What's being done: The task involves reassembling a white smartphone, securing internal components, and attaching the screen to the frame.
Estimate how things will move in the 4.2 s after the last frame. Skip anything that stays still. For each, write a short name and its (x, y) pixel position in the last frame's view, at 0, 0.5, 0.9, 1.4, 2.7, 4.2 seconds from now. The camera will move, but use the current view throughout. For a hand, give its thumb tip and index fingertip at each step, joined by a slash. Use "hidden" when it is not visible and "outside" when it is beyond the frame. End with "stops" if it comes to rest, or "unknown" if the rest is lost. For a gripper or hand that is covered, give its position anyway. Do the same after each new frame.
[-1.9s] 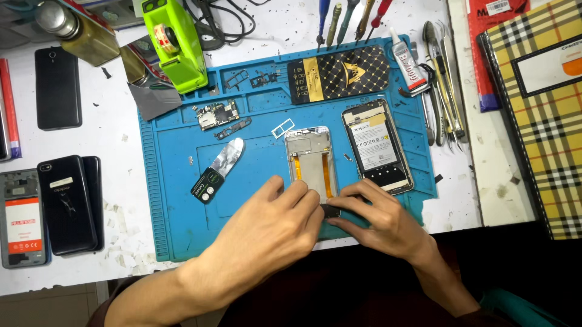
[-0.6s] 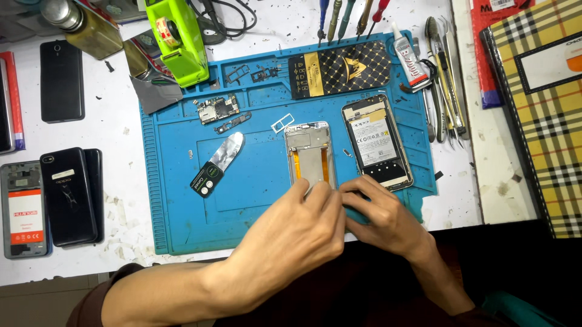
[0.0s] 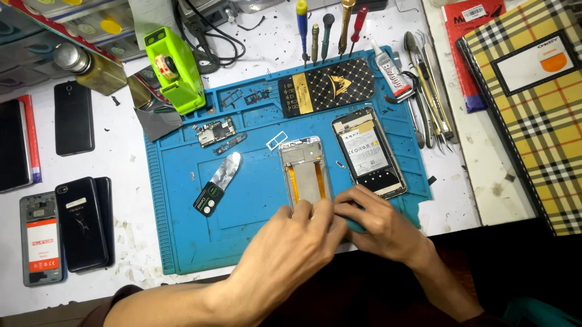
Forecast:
left hand: (316, 222)/(319, 221) (318, 220)/(320, 218) (313, 219)/(315, 219) (312, 218)/(313, 219) (289, 224)/(279, 220) (258, 223)/(263, 228)
right hand: (333, 222)/(328, 210) (337, 222)/(331, 211) (335, 223)/(329, 210) (332, 221)/(330, 212) (327, 218)/(324, 210) (322, 231)/(318, 209)

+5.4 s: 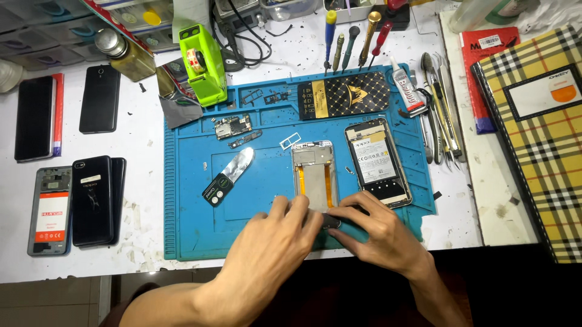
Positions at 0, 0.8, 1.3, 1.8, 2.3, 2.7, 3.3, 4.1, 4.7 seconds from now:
small silver precision screwdriver: hidden hidden hidden hidden (275, 210) (304, 219) (306, 214) hidden hidden
left hand: (296, 226)/(305, 221) (285, 224)/(297, 216) (283, 224)/(298, 213) (280, 226)/(289, 213) (274, 219)/(256, 221) (294, 226)/(289, 221) (298, 217)/(283, 220) (325, 222)/(323, 226) (340, 220)/(344, 211)

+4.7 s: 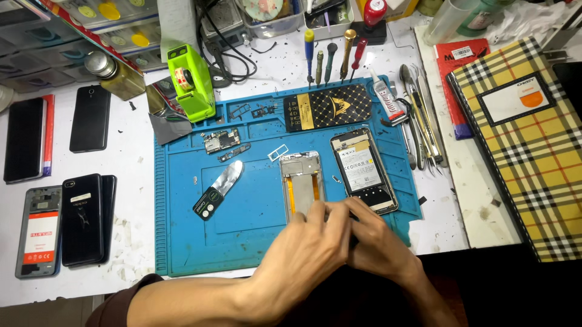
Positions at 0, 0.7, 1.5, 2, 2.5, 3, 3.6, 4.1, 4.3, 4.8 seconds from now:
small silver precision screwdriver: hidden hidden (295, 220) (296, 223) (269, 230) (272, 236) hidden hidden hidden hidden
left hand: (328, 228)/(332, 219) (317, 231)/(320, 224) (286, 228)/(275, 228) (289, 231)/(279, 230) (264, 233)/(249, 235) (271, 240)/(254, 246) (285, 249)/(283, 256) (288, 242)/(296, 237) (278, 243)/(287, 238) (284, 241)/(291, 236)
right hand: (332, 235)/(327, 221) (332, 235)/(324, 218) (323, 235)/(322, 216) (325, 236)/(323, 208) (324, 239)/(320, 204) (321, 238)/(316, 207) (320, 238)/(316, 220) stops

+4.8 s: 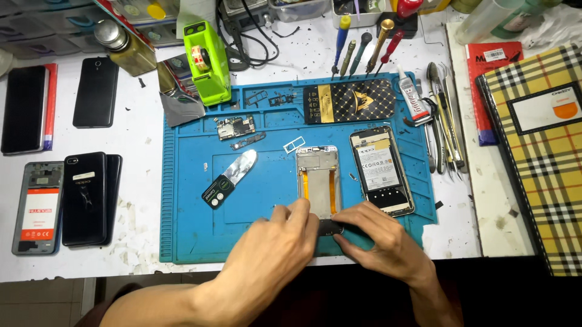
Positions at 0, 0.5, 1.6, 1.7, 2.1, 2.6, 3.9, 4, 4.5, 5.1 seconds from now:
small silver precision screwdriver: hidden hidden (281, 234) (282, 235) (280, 233) (279, 237) hidden hidden (284, 224) (305, 232)
left hand: (297, 238)/(305, 234) (292, 240)/(299, 237) (275, 239)/(268, 234) (275, 236)/(266, 233) (277, 235)/(264, 234) (276, 244)/(265, 242) (286, 245)/(299, 238) (289, 246)/(300, 241) (288, 232)/(264, 233) (300, 239)/(287, 233)

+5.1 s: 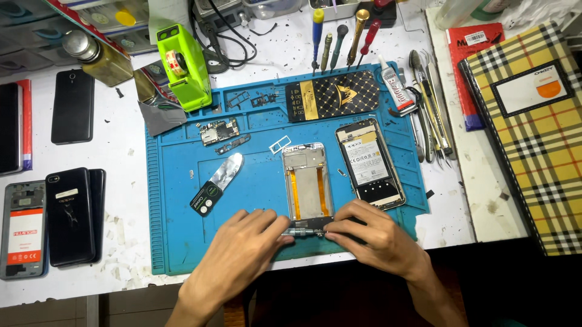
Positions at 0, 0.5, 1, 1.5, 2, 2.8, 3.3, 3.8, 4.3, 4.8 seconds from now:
left hand: (293, 240)/(279, 235) (294, 235)/(275, 235) (291, 232)/(276, 237) (322, 249)/(313, 258) (312, 239)/(308, 241) (302, 241)/(308, 234) (309, 239)/(314, 236) (308, 240)/(311, 237) (314, 239)/(309, 235) (291, 243)/(297, 235)
right hand: (327, 237)/(326, 227) (326, 239)/(320, 213) (326, 235)/(320, 214) stops

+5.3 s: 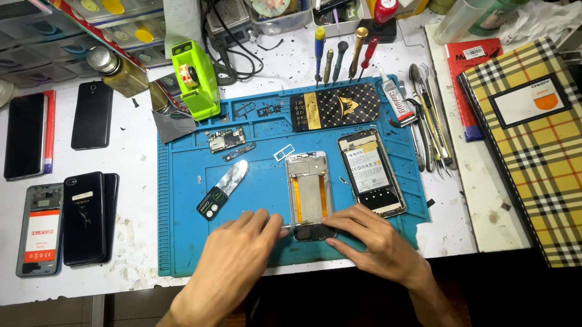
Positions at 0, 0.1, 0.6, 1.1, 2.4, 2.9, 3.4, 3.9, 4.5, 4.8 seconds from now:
small silver precision screwdriver: (293, 226) (293, 225) (301, 230) (303, 231) hidden hidden hidden hidden (302, 229) (302, 230)
left hand: (285, 234)/(270, 237) (276, 234)/(272, 234) (288, 237)/(281, 236) (287, 239)/(285, 237) (318, 246)/(318, 250) (315, 242)/(320, 239) (313, 243)/(317, 242) (315, 243)/(318, 243) (293, 237)/(281, 234) (294, 237)/(284, 234)

